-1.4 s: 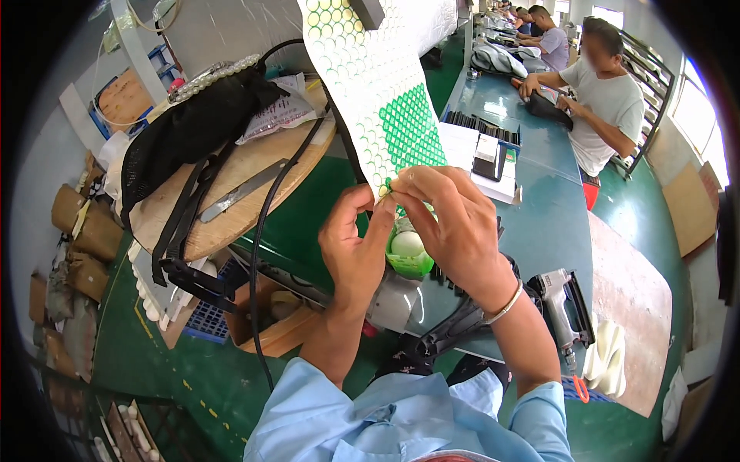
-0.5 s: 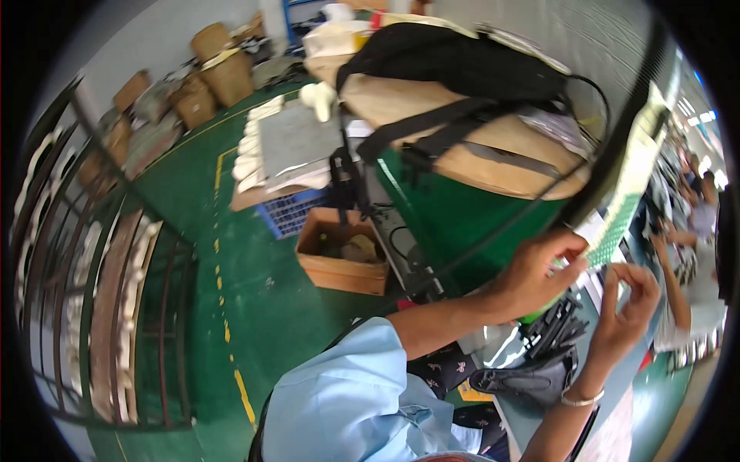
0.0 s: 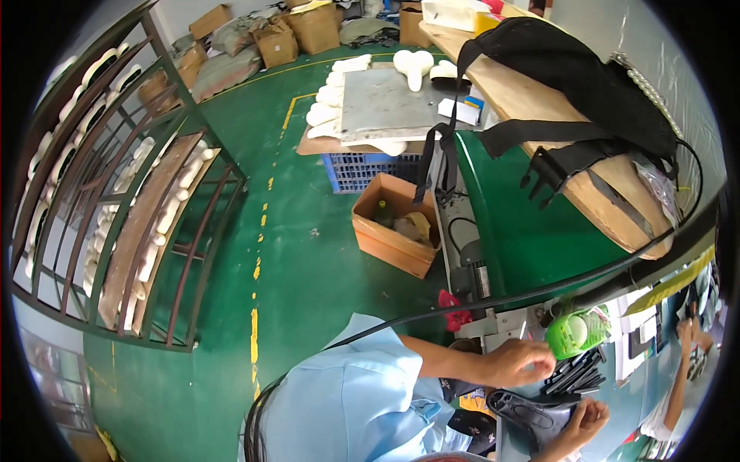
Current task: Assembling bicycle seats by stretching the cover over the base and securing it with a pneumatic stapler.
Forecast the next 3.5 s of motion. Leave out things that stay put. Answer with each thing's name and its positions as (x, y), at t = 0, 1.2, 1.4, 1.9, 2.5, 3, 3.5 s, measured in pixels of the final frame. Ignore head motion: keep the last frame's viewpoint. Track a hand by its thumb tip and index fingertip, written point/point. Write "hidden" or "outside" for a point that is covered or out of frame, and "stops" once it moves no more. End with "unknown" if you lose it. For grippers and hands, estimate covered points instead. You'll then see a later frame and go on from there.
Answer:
black bicycle seat: (534, 416) (560, 416) stops
small round green sticker: hidden (542, 436) (536, 425) (535, 422) stops
left hand: (546, 375)/(546, 370) (505, 408)/(516, 401) stops
right hand: (584, 402)/(594, 402) (541, 442)/(555, 444) (534, 432)/(547, 430) (532, 428)/(545, 420) (532, 430)/(541, 426) (524, 431)/(539, 422) (545, 453)/(553, 449)

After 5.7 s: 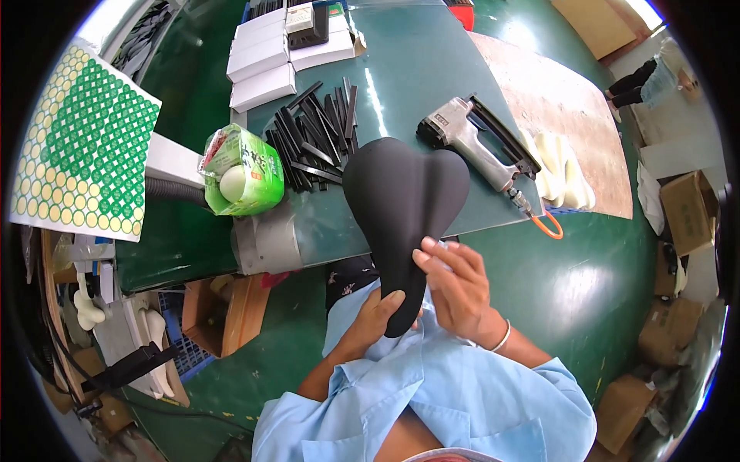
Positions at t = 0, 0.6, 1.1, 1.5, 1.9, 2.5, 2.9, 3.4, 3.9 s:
black bicycle seat: (405, 214) (411, 211) (431, 210) (433, 212) (416, 204) (196, 309) (160, 215) (169, 202) (169, 202)
left hand: (400, 290)/(417, 297) (415, 294)/(420, 301) (432, 291)/(424, 273) (437, 293)/(433, 274) (420, 289)/(422, 285) (247, 324)/(230, 328) (181, 244)/(162, 258) (256, 286)/(257, 282) (288, 263)/(283, 263)
right hand: (440, 271)/(431, 248) (445, 232)/(443, 201) (469, 256)/(470, 229) (484, 192)/(493, 158) (457, 232)/(453, 206) (453, 201)/(446, 184) (421, 207)/(415, 196) stops

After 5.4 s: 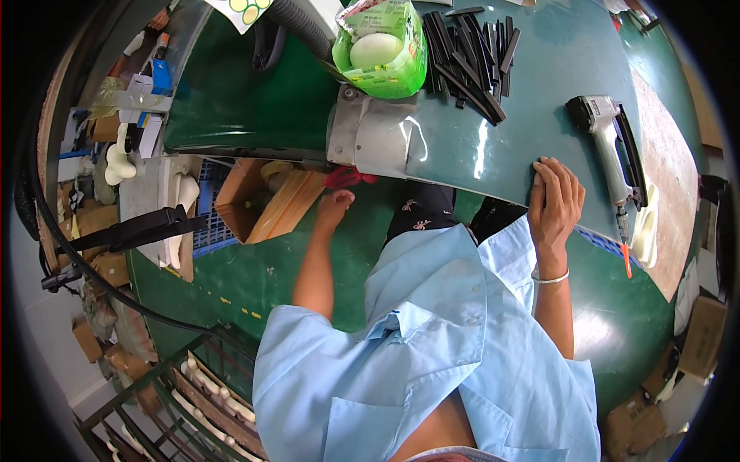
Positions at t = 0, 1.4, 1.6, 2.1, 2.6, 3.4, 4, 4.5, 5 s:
left hand: (353, 198)/(352, 197) (352, 193)/(350, 193) (349, 186)/(347, 182) (357, 165)/(353, 164) (357, 163)/(356, 161) (363, 170)/(354, 168) (365, 165)/(363, 162) (348, 179)/(350, 177) (440, 197)/(432, 183)

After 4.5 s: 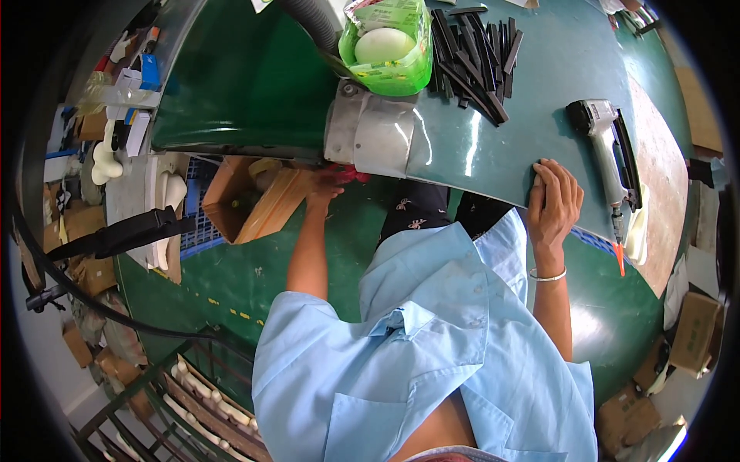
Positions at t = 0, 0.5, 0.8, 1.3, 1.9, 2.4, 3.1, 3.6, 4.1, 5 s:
left hand: (337, 177)/(339, 176) (432, 195)/(424, 181) (486, 217)/(477, 204) (458, 192)/(456, 197) (456, 203)/(449, 202) (459, 201)/(455, 204) (456, 202)/(450, 199) (456, 211)/(452, 209) (451, 203)/(449, 199) (456, 189)/(457, 193)
right hand: (541, 177)/(539, 167) (533, 183)/(536, 169) (523, 180)/(529, 170) (515, 184)/(523, 168) (387, 270)/(374, 248) (355, 246)/(342, 223) (359, 267)/(341, 249) (368, 267)/(348, 250) (365, 264)/(343, 247) (362, 255)/(336, 240)

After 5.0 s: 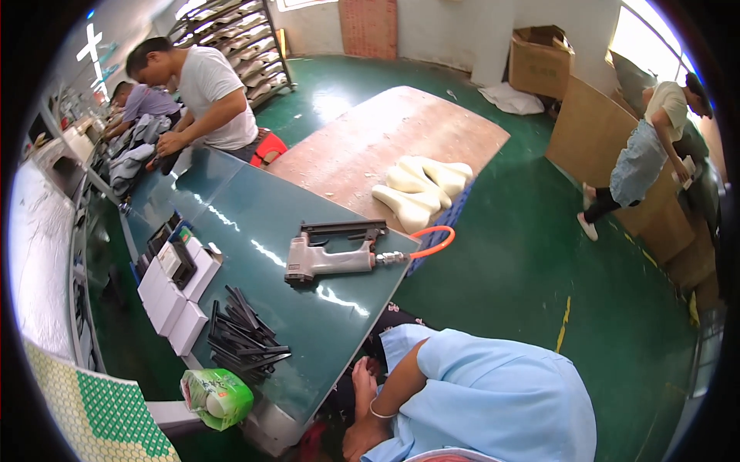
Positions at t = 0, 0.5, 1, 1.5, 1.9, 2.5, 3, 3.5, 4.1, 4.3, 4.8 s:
black bicycle seat: (171, 158) (171, 158) (171, 158) (171, 158) (241, 211) (306, 376) (335, 394) (329, 351) (307, 302) stops
silver pneumatic stapler: (332, 254) (332, 254) (332, 254) (332, 254) (332, 254) (332, 254) (328, 249) (439, 247) (463, 276) (457, 280) (440, 286)
left hand: (364, 358)/(368, 358) (366, 359)/(369, 359) (374, 359)/(374, 360) (377, 357)/(380, 357) (378, 383)/(378, 381) (311, 412)/(290, 406) (321, 427)/(303, 419) (281, 348)/(271, 335) (395, 290)/(389, 285) (391, 295)/(387, 293) (390, 296)/(386, 296)
right hand: (375, 454)/outside (364, 454)/(341, 454) (383, 453)/(365, 456) (261, 203)/(239, 195) (247, 227)/(236, 208) (332, 380)/(297, 362) (346, 267)/(329, 239) (452, 274)/(443, 257) (478, 289)/(455, 267) (477, 290)/(447, 269) (470, 274)/(435, 266)

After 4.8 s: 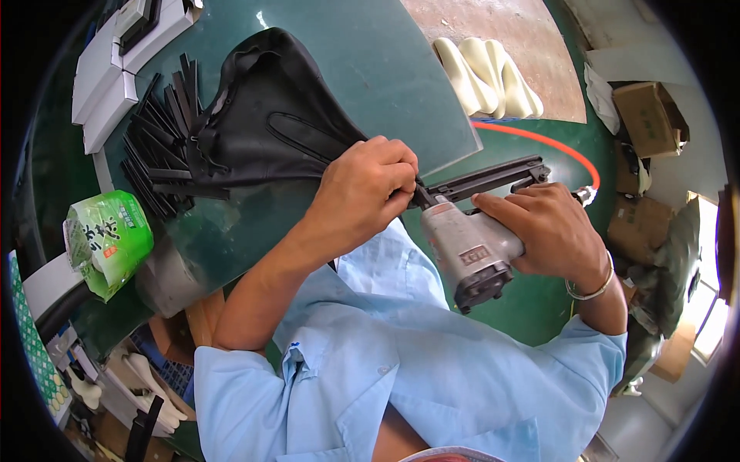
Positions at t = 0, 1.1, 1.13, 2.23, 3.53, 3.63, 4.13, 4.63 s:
black bicycle seat: (281, 125) (306, 93) (304, 93) (267, 231) (273, 241) (272, 241) (262, 254) (247, 229)
silver pneumatic stapler: (474, 231) (451, 241) (451, 242) (455, 199) (423, 221) (416, 235) (386, 272) (402, 282)
left hand: (405, 191)/(400, 189) (260, 21)/(263, 34) (260, 27)/(265, 43) (209, 268)/(182, 237) (246, 275)/(223, 258) (247, 271)/(225, 255) (248, 272)/(229, 255) (233, 248)/(219, 225)
right hand: (511, 247)/(490, 207) (463, 259)/(459, 220) (463, 259)/(460, 220) (448, 234)/(444, 212) (413, 262)/(410, 231) (408, 278)/(407, 246) (384, 313)/(387, 274) (402, 316)/(400, 274)

